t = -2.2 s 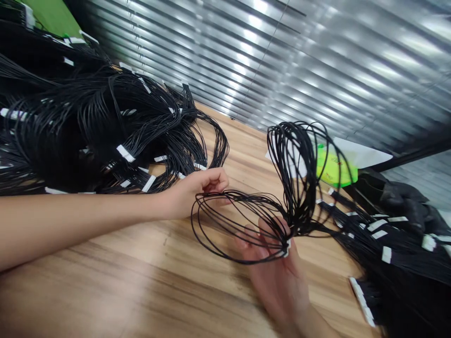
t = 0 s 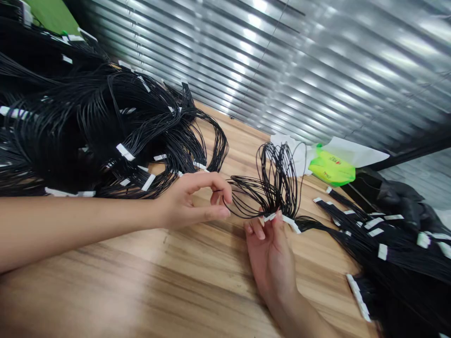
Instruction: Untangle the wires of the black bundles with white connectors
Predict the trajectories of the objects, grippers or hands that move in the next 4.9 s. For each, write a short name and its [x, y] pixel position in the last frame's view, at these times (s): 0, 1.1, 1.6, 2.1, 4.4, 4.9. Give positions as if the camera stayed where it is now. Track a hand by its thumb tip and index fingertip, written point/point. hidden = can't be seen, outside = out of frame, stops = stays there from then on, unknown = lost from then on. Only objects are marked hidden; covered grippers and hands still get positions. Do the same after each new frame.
black wire bundle with white connectors: [269, 188] [265, 187] [238, 193] [224, 198] [196, 218] [196, 216]
left hand: [230, 209]/[227, 205] [224, 191]/[223, 191] [228, 199]/[232, 189] [229, 200]/[231, 198] [230, 224]/[236, 223] unknown
right hand: [280, 209]/[271, 221] [274, 219]/[269, 232] [260, 228]/[253, 233] [250, 227]/[239, 225] [231, 239]/[219, 241] [229, 243]/[218, 242]

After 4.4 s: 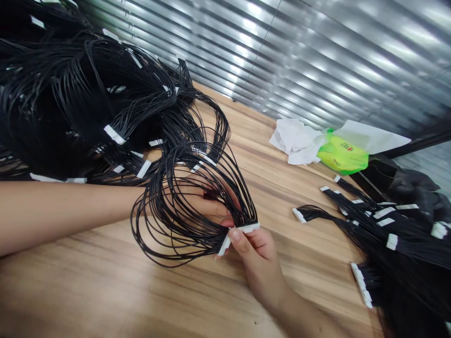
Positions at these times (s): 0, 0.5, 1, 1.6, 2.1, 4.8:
black wire bundle with white connectors: [194, 207] [194, 205] [194, 203] [194, 204] [193, 204] [267, 173]
right hand: [232, 228]/[219, 231] [230, 233]/[218, 231] [228, 234]/[215, 231] [228, 235]/[215, 231] [224, 241]/[209, 235] [273, 204]/[266, 205]

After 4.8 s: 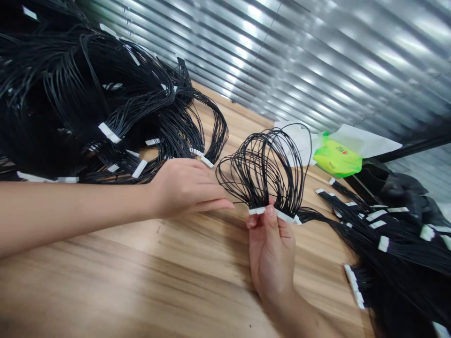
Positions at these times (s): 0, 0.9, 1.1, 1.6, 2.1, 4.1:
black wire bundle with white connectors: [265, 176] [247, 180] stops
left hand: [231, 202]/[225, 196] [223, 197]/[240, 202] [228, 196]/[236, 199] [231, 201]/[232, 198] [231, 200]/[231, 199] [227, 213]/[228, 215]
right hand: [270, 207]/[263, 207] [254, 208]/[247, 211] [252, 209]/[243, 209] [252, 209]/[241, 210] [251, 209]/[241, 219] [274, 210]/[264, 217]

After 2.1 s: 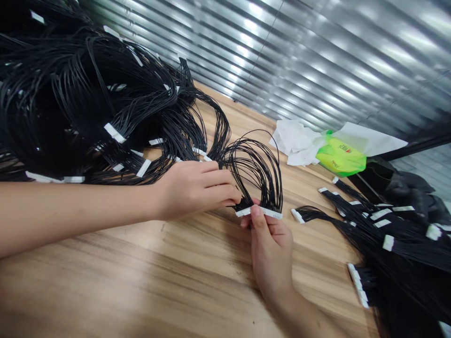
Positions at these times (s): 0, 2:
left hand: [234, 198]/[234, 197] [230, 211]/[230, 213]
right hand: [254, 208]/[244, 217] [277, 208]/[267, 215]

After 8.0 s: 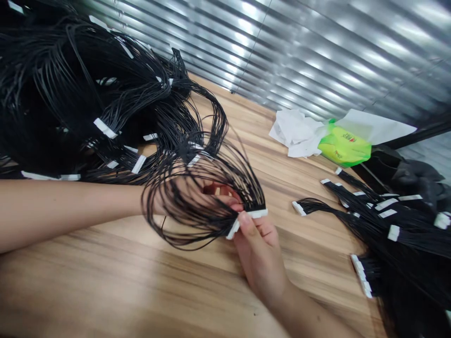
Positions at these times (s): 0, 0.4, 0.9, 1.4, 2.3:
black wire bundle with white connectors: [204, 199] [250, 168] [249, 168] [247, 171] [245, 171]
left hand: [239, 191]/[237, 198] [227, 193]/[235, 191] [229, 195]/[241, 195] [230, 193]/[234, 193] [232, 202]/[220, 198]
right hand: [240, 213]/[230, 212] [267, 199]/[261, 196] [260, 199]/[248, 198] [253, 200]/[242, 201] [252, 201]/[241, 200]

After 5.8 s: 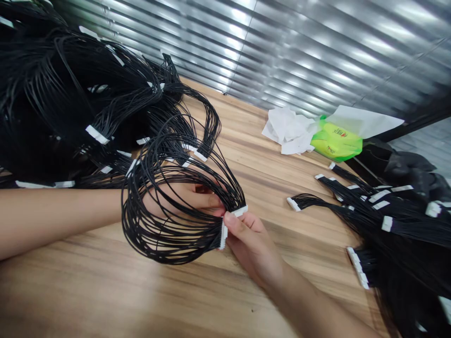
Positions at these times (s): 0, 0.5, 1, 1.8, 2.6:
black wire bundle with white connectors: [182, 202] [183, 199] [229, 171] [256, 165] [242, 170]
left hand: [238, 200]/[224, 211] [230, 189]/[228, 203] [225, 188]/[236, 190] [222, 196]/[216, 195] [211, 186]/[238, 194]
right hand: [226, 212]/[213, 224] [229, 211]/[217, 215] [255, 195]/[250, 193] [268, 191]/[264, 190] [254, 196]/[243, 194]

